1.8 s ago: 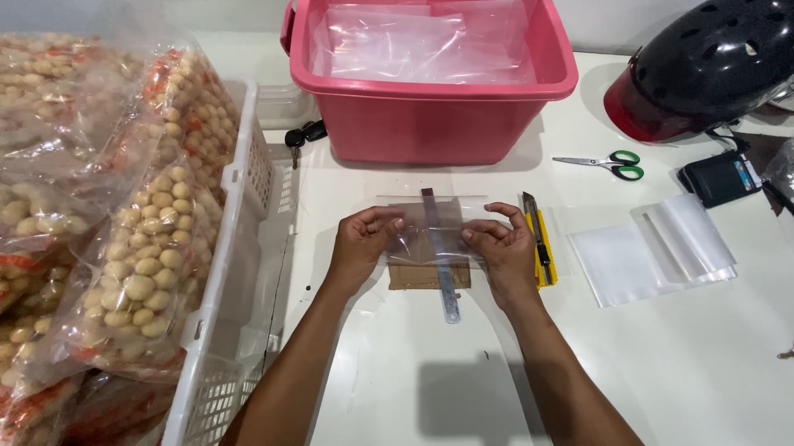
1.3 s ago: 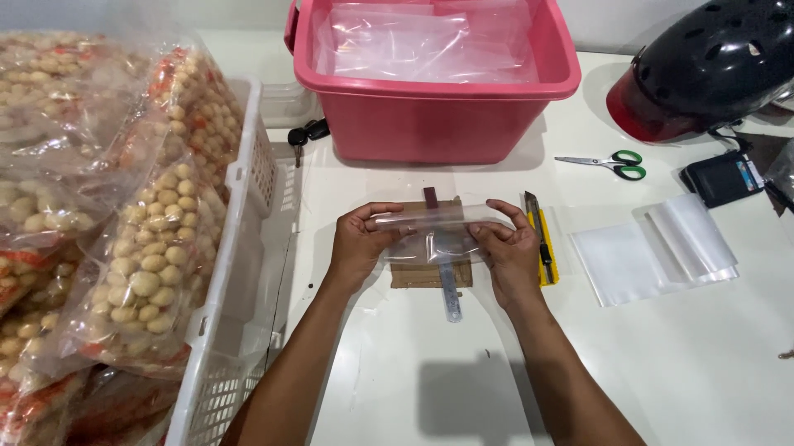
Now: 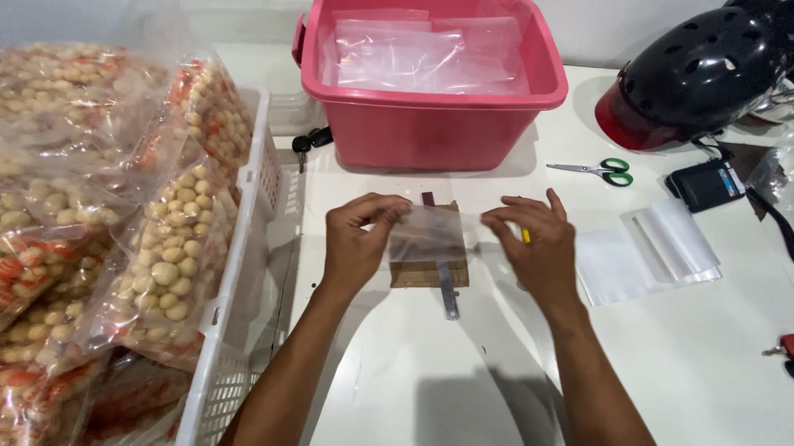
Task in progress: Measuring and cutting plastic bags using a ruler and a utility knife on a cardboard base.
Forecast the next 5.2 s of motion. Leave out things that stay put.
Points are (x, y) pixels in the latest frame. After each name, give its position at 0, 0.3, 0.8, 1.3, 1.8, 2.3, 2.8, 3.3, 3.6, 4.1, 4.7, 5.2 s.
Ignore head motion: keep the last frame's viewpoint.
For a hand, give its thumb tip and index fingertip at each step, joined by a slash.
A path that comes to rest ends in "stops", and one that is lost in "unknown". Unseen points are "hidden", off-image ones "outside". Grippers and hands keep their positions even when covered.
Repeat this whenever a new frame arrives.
clear plastic bag piece: (437, 233) (434, 225) (443, 218) (441, 210) (439, 207) (453, 220) (474, 194) outside outside (465, 3) (495, 23) (495, 23)
left hand: (403, 206)/(412, 205) (384, 195)/(390, 195) (412, 213)/(395, 179) (415, 214)/(414, 215) (409, 213)/(412, 211) (421, 223)/(422, 215) (390, 214)/(392, 205) (431, 254)/(415, 216) (431, 251)/(415, 215) (429, 252)/(414, 217) stops
right hand: (482, 221)/(484, 221) (490, 213)/(492, 196) (468, 224)/(473, 212) (432, 248)/(434, 236) (470, 218)/(464, 220) (494, 209)/(493, 207) (528, 197)/(530, 193) outside unknown

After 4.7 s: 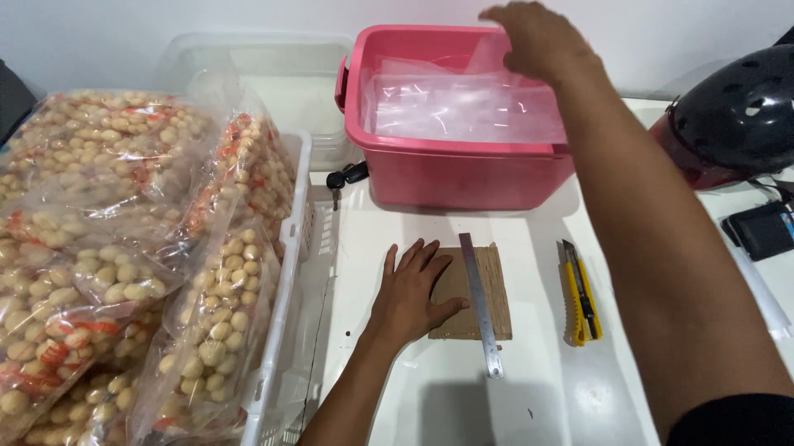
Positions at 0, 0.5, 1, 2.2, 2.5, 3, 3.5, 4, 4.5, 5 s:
steel ruler: (480, 304) (480, 304) (480, 304) (480, 304) (480, 304) (480, 304) (480, 304) (480, 302) (489, 350) (469, 411)
left hand: (467, 302)/(450, 261) (464, 301)/(450, 260) (465, 301)/(449, 260) (464, 300)/(449, 260) (465, 300)/(449, 261) (463, 299)/(449, 260) (461, 298)/(449, 258) (460, 297)/(447, 257) (439, 279)/(444, 250) (444, 277)/(439, 246)
right hand: (521, 55)/(482, 12) (434, 122)/(413, 74) (441, 120)/(433, 80) (483, 54)/(498, 69) (422, 36)/outside (400, 72)/(423, 59) (538, 283)/(540, 266) (475, 357)/(478, 322) (476, 379)/(487, 372) (449, 417)/(453, 404)

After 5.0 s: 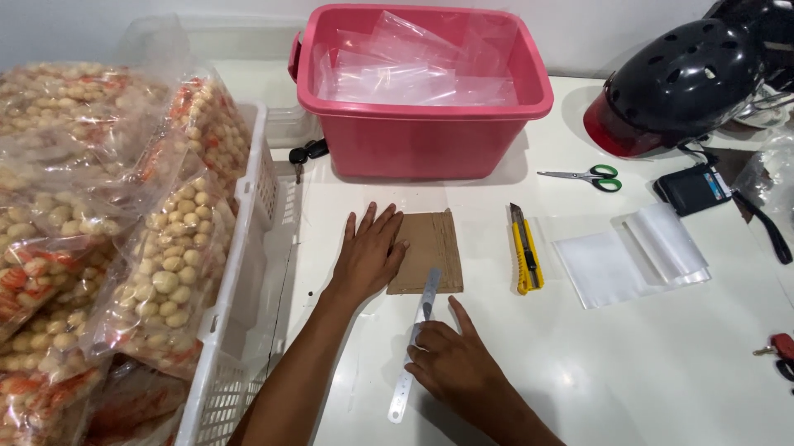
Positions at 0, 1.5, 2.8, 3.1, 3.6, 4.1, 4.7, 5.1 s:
steel ruler: (416, 341) (415, 386) stops
long folded plastic tubing: (633, 256) (633, 256) (542, 256) (549, 258) (616, 254) (668, 256) (669, 292) (655, 287)
left hand: (403, 241)/(399, 214) (441, 301)/(441, 255) (393, 283)/(385, 225) (412, 273)/(410, 250) (408, 273)/(408, 251) (408, 272)/(407, 252) (405, 272)/(408, 251) (401, 269)/(402, 247)
right hand: (409, 366)/(414, 355) (480, 280)/(492, 254) (408, 267)/(411, 241) (464, 288)/(458, 256) (551, 268)/(540, 240) (627, 263)/(620, 241) (494, 262)/(486, 235) (475, 273)/(470, 252)

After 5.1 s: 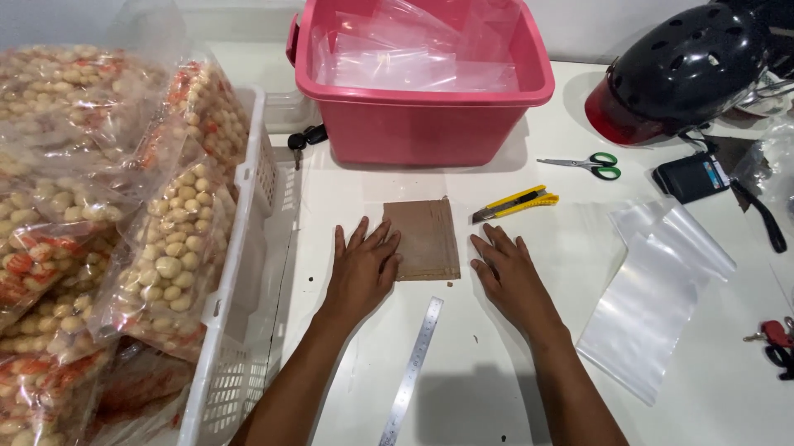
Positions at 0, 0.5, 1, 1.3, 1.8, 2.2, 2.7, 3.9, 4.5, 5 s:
steel ruler: (412, 370) (412, 371) (413, 374) (414, 373) (420, 372) (460, 292) (450, 251) stops
yellow utility knife: (516, 203) (516, 203) (516, 203) (516, 203) (516, 203) (516, 203) (516, 203) (516, 203) (494, 203) (480, 230)
left hand: (400, 256)/(401, 235) (402, 260)/(397, 235) (416, 277)/(398, 235) (417, 275)/(398, 235) (411, 264)/(396, 236) (404, 256)/(396, 233) (400, 256)/(394, 232) (448, 260)/(442, 213) (458, 269)/(441, 214) (458, 271)/(442, 209)
right hand: (473, 261)/(468, 240) (420, 374)/(413, 364) (425, 375)/(413, 367) (427, 375)/(419, 369) (449, 366)/(426, 368) (469, 305)/(454, 274) (443, 266)/(443, 244) (486, 254)/(472, 230) (489, 216)/(484, 197) (466, 224)/(474, 206)

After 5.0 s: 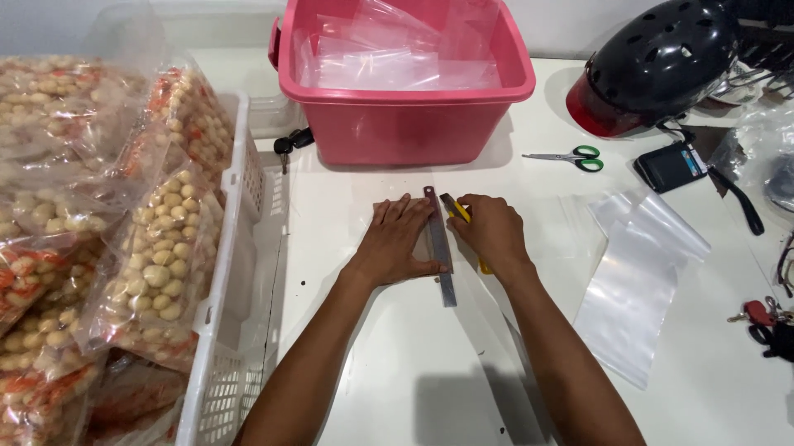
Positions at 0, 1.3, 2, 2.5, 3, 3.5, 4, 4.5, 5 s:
steel ruler: (439, 245) (440, 246) (441, 246) (440, 247) (439, 248) (439, 247) (438, 248) (435, 258) (437, 262)
yellow utility knife: (469, 228) (461, 227) (463, 235) (489, 275) (461, 229) (464, 265) (502, 228) (495, 221) (516, 227)
left hand: (450, 270)/(431, 210) (449, 279)/(433, 212) (450, 279)/(434, 212) (447, 281)/(432, 214) (448, 280)/(431, 215) (448, 280)/(431, 215) (447, 280)/(430, 214) (443, 292)/(432, 218) (441, 298)/(427, 218)
right hand: (456, 223)/(462, 205) (454, 223)/(452, 208) (454, 233)/(457, 217) (476, 268)/(481, 254) (454, 222)/(450, 200) (454, 259)/(457, 246) (495, 258)/(470, 223) (462, 243)/(460, 217) (485, 253)/(485, 223)

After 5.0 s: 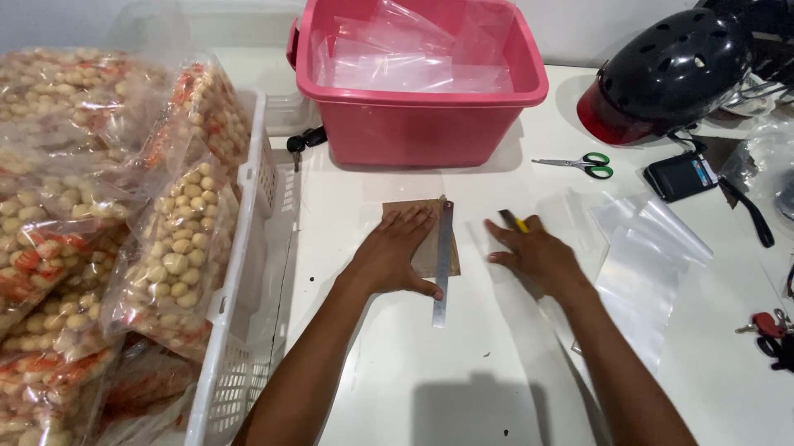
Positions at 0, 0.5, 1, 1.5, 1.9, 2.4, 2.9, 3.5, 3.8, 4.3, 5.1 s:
clear plastic bag piece: (409, 238) (409, 240) (413, 239) (411, 231) (421, 228) stops
left hand: (447, 298)/(435, 219) (425, 247)/(431, 214) (414, 219)/(413, 198) (350, 199)/(360, 212) (386, 226)/(387, 218) (378, 218)/(381, 211) (379, 218)/(383, 211) (381, 220)/(385, 219) (378, 220)/(381, 224) (384, 224)/(384, 230) (385, 231)/(390, 228)
right hand: (492, 255)/(493, 226) (508, 246)/(508, 231) (417, 233)/(421, 210) (468, 227)/(456, 225) (462, 226)/(452, 226) (480, 213)/(460, 220) (459, 223)/(459, 224) (459, 224)/(461, 228) (457, 226)/(459, 231) (457, 227)/(454, 229) (461, 229)/(458, 220)

